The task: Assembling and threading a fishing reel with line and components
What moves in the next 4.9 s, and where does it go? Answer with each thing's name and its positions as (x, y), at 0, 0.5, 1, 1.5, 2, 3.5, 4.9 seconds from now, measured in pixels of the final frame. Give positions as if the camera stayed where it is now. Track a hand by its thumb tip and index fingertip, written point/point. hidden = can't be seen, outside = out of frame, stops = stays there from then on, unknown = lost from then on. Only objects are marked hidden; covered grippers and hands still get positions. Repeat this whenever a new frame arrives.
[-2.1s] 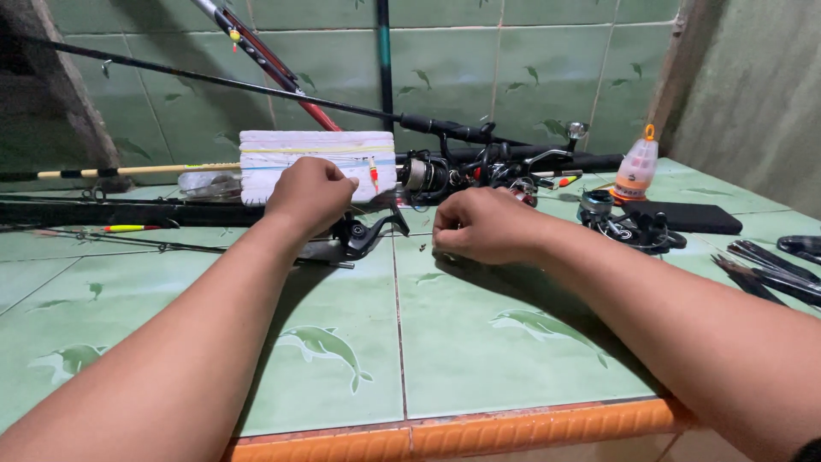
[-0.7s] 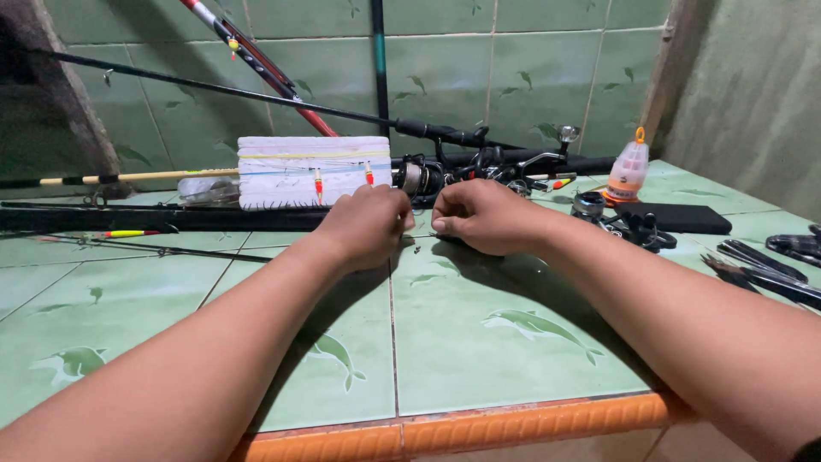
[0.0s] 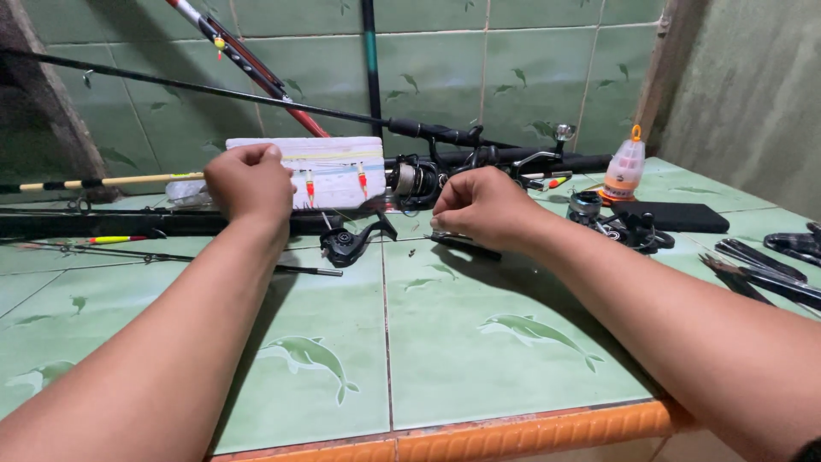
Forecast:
left hand: (275, 151)/(278, 148) (285, 171)/(278, 151) (542, 193)/(546, 189) (633, 233)/(635, 230) (585, 210)/(590, 209) (404, 209)/(407, 228) (593, 221)/(600, 228)
right hand: (440, 226)/(435, 221) (442, 221)/(436, 213) (589, 192)/(580, 174) (671, 243)/(654, 220) (652, 231)/(633, 211) (413, 229)/(416, 231) (635, 232)/(639, 233)

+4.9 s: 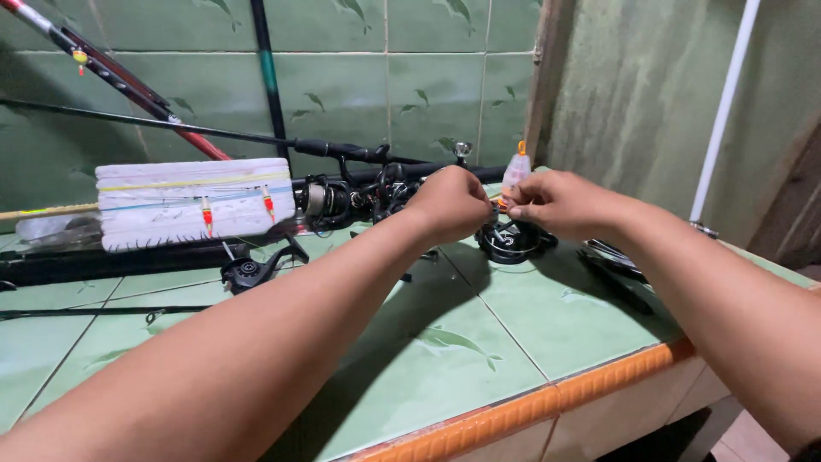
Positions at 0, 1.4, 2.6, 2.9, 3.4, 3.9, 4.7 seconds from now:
black spinning reel body: (249, 272) (249, 272) (249, 272) (249, 272) (243, 263) (236, 254) (259, 225)
left hand: (481, 213)/(487, 218) (282, 259)/(292, 256) (477, 210)/(469, 214) (496, 229)/(492, 232) (364, 216)/(369, 214) (242, 270)/(232, 256) (255, 198)/(264, 208)
right hand: (516, 219)/(519, 221) (305, 262)/(307, 261) (503, 202)/(488, 197) (523, 226)/(510, 221) (415, 208)/(403, 202) (321, 253)/(335, 253) (315, 202)/(305, 211)

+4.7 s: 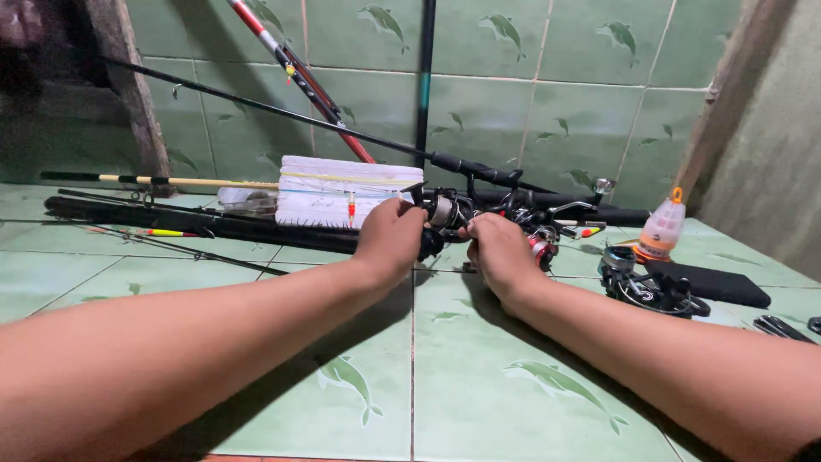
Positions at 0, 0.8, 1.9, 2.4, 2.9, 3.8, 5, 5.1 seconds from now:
black spinning reel body: (427, 240) (416, 238) (419, 231) (431, 223) (431, 226) (420, 210) (454, 224) (453, 223)
left hand: (422, 212)/(425, 222) (412, 205)/(411, 209) (405, 203)/(422, 206) (417, 200)/(425, 211) (414, 207)/(413, 219) (419, 191)/(411, 207) (452, 235)/(443, 198) (453, 233)/(446, 202)
right hand: (473, 224)/(460, 232) (445, 236)/(438, 230) (441, 245)/(434, 235) (445, 236)/(454, 230) (448, 238)/(454, 235) (463, 265)/(458, 247) (466, 216)/(463, 205) (462, 220)/(466, 206)

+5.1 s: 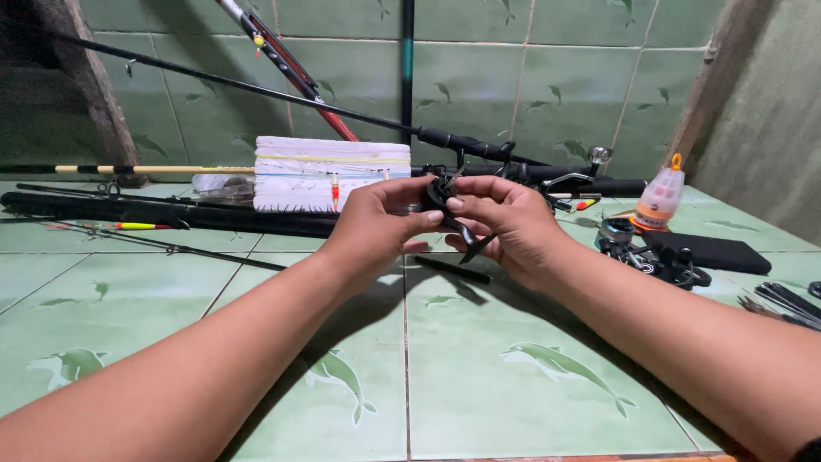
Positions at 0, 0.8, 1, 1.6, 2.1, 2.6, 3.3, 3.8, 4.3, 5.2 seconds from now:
left hand: (444, 216)/(435, 182) (442, 204)/(435, 190) (439, 207)/(431, 190) (435, 201)/(431, 189) (432, 205)/(439, 194) (445, 209)/(436, 186) (444, 205)/(430, 183) (435, 186)/(439, 181) (434, 183)/(444, 181) (438, 171)/(443, 183)
right hand: (453, 201)/(457, 185) (457, 195)/(455, 196) (459, 196)/(457, 201) (461, 197)/(457, 206) (460, 200)/(458, 208) (472, 197)/(464, 193) (460, 196)/(459, 180) (460, 199)/(455, 195) stops

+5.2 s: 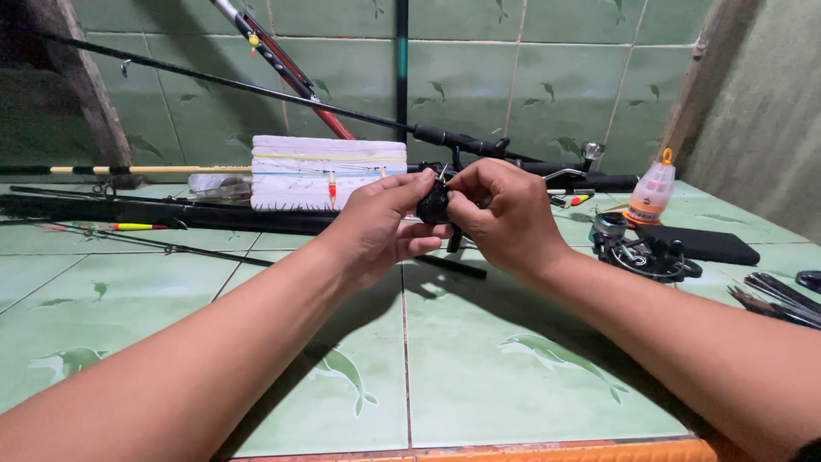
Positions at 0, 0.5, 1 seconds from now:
right hand: (457, 195)/(452, 194) (452, 191)/(445, 183) (433, 212)/(435, 174)

